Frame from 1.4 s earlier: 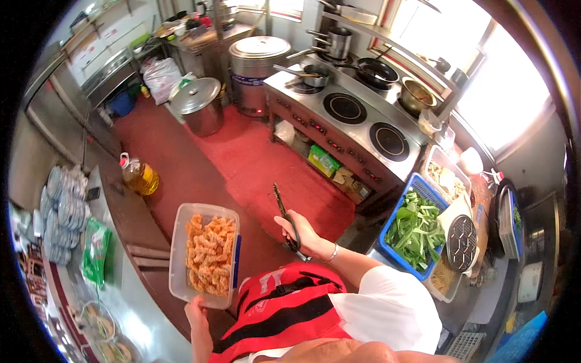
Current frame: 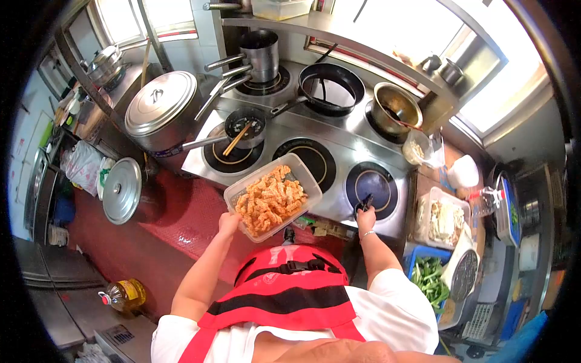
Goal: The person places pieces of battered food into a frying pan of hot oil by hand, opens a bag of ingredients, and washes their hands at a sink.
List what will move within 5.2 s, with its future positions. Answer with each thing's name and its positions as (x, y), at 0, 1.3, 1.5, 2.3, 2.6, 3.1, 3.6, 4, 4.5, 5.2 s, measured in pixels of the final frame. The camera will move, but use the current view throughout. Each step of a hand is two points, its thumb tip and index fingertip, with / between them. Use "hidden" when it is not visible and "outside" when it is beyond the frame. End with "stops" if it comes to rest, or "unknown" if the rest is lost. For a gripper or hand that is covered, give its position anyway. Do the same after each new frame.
clear plastic food container: (272, 197) (282, 165) stops
black kitchen scissors: (365, 204) (353, 159) stops
handful of battered food pieces: hidden hidden hidden hidden (284, 161) (287, 156) (327, 91) stops
left hand: (239, 217)/(240, 219) (217, 205)/(222, 207) (210, 225)/(216, 227) (217, 240)/(220, 243) (217, 241)/(221, 244) (219, 244)/(221, 246) (218, 240)/(220, 244) (220, 248)/(223, 250) (215, 239)/(219, 241) (210, 257)/(212, 260)
right hand: (359, 210)/(369, 207) (288, 173)/(277, 156) (290, 171)/(282, 156) (286, 170)/(278, 159) (286, 170)/(280, 158) (288, 162)/(289, 154) (331, 97)/(329, 89) (336, 93)/(335, 86) (296, 159)/(292, 141) (295, 175)/(292, 157)

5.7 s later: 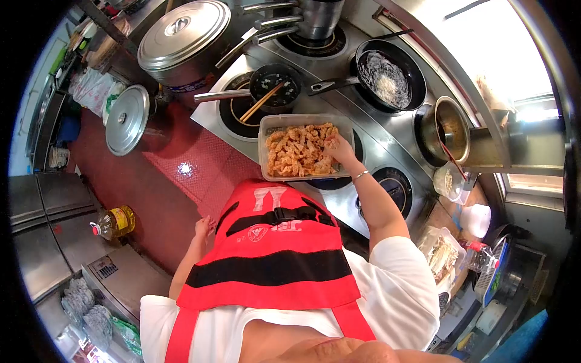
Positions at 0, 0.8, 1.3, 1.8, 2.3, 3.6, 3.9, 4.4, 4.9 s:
handful of battered food pieces: (330, 144) (363, 130) (402, 90) hidden hidden hidden hidden hidden hidden
handful of battered food pieces: hidden hidden hidden hidden (291, 142) (354, 97) (374, 61) (364, 60) hidden
left hand: (209, 215)/(211, 218) (222, 204)/(224, 208) (220, 218)/(221, 220) (219, 204)/(222, 206) (203, 216)/(206, 218) (212, 219)/(214, 222) (213, 212)/(216, 214) (216, 222)/(217, 224) (204, 209)/(207, 211)
right hand: (325, 152)/(328, 141) (367, 129)/(368, 113) (404, 90)/(404, 81) (372, 124)/(379, 110) (288, 170)/(284, 143) (351, 105)/(351, 96) (372, 65)/(373, 55) (375, 57)/(378, 48) (279, 164)/(269, 141)

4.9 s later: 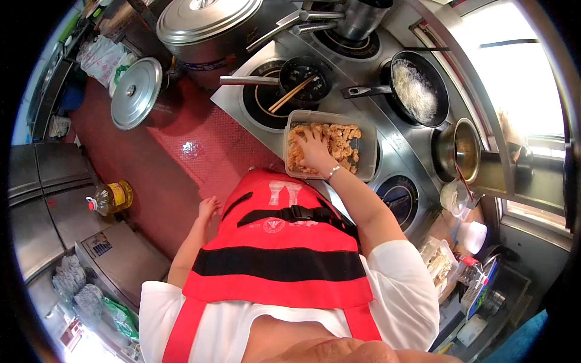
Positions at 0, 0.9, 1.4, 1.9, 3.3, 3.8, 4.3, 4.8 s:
handful of battered food pieces: (304, 136) (304, 144) (338, 139) (384, 152) (423, 113) hidden hidden hidden
left hand: (214, 196)/(217, 198) (206, 212)/(208, 216) (215, 204)/(217, 207) (225, 198)/(227, 199) (221, 209)/(225, 210) (194, 248)/(196, 252) (211, 232)/(215, 233) (217, 241)/(219, 243)
right hand: (303, 161)/(296, 136) (313, 151)/(304, 143) (333, 148)/(336, 137) (383, 150)/(380, 140) (338, 170)/(351, 144) (313, 150)/(337, 130) (314, 147)/(323, 130) (322, 145)/(326, 130)

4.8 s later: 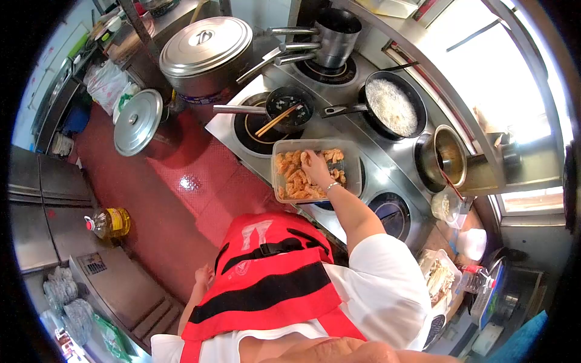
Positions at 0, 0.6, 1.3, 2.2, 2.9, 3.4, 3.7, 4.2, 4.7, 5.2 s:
handful of battered food pieces: (306, 159) (387, 105) hidden hidden hidden hidden hidden hidden hidden hidden
handful of battered food pieces: hidden hidden hidden (305, 168) (316, 166) (366, 157) (414, 117) (401, 106) hidden hidden
left hand: (208, 262)/(211, 266) (217, 248)/(221, 250) (211, 247)/(214, 250) (206, 259)/(209, 260) (216, 251)/(219, 252) (223, 240)/(226, 242) (229, 243)/(232, 245) (235, 244)/(238, 247) (217, 246)/(220, 248) (203, 265)/(207, 267)
right hand: (306, 165)/(309, 150) (378, 100)/(381, 100) (316, 185)/(322, 158) (304, 186)/(304, 162) (313, 175)/(317, 156) (373, 148)/(373, 142) (417, 108)/(420, 107) (418, 94)/(423, 88) (321, 195)/(330, 167) (321, 190)/(330, 177)

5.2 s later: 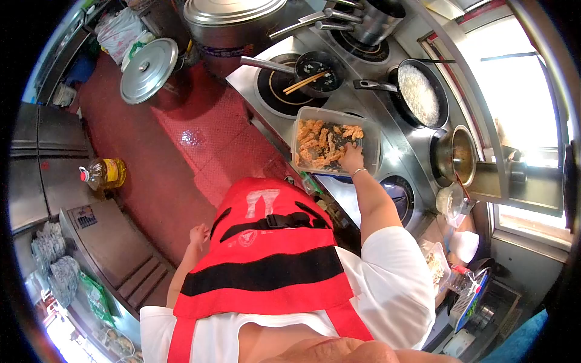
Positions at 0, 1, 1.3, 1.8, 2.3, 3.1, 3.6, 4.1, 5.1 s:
handful of battered food pieces: (342, 156) (425, 105) (413, 97) hidden hidden hidden hidden hidden hidden
handful of battered food pieces: hidden hidden hidden hidden (306, 131) (373, 121) (412, 76) hidden hidden
left hand: (203, 222)/(206, 225) (225, 202)/(227, 204) (228, 211)/(231, 213) (220, 212)/(224, 216) (209, 231)/(212, 234) (216, 205)/(219, 209) (231, 205)/(234, 209) (224, 213)/(227, 216) (211, 223)/(215, 226)
right hand: (339, 160)/(349, 148) (425, 95)/(426, 95) (414, 93)/(414, 88) (313, 147)/(318, 122) (300, 138)/(309, 121) (375, 121)/(376, 114) (414, 74)/(413, 70) (352, 128)/(352, 114) (301, 157)/(297, 132)

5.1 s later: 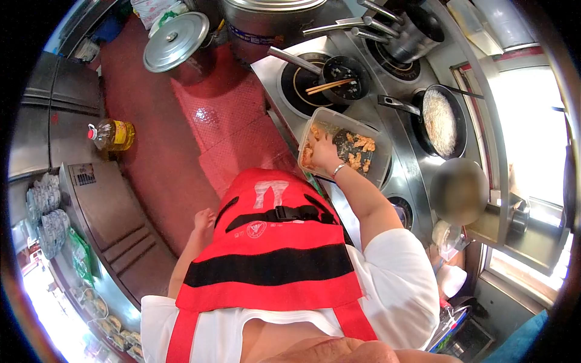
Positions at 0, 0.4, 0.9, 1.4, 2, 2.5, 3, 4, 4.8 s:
handful of battered food pieces: (315, 145) (320, 145) (417, 148) (452, 132) (456, 135) hidden hidden hidden hidden
handful of battered food pieces: hidden hidden hidden hidden (367, 144) (357, 145) (358, 151) (329, 159) (343, 157)
left hand: (207, 207)/(211, 210) (210, 205)/(214, 207) (218, 194)/(220, 198) (232, 196)/(234, 201) (228, 193)/(230, 195) (215, 208)/(217, 212) (218, 196)/(220, 199) (224, 200)/(225, 205) (221, 199)/(223, 203)
right hand: (310, 160)/(311, 134) (322, 159)/(324, 138) (419, 158)/(418, 143) (453, 130)/(460, 132) (370, 156)/(378, 141) (354, 153)/(363, 141) (359, 150)/(364, 145) (329, 168)/(331, 160) (342, 165)/(344, 152)

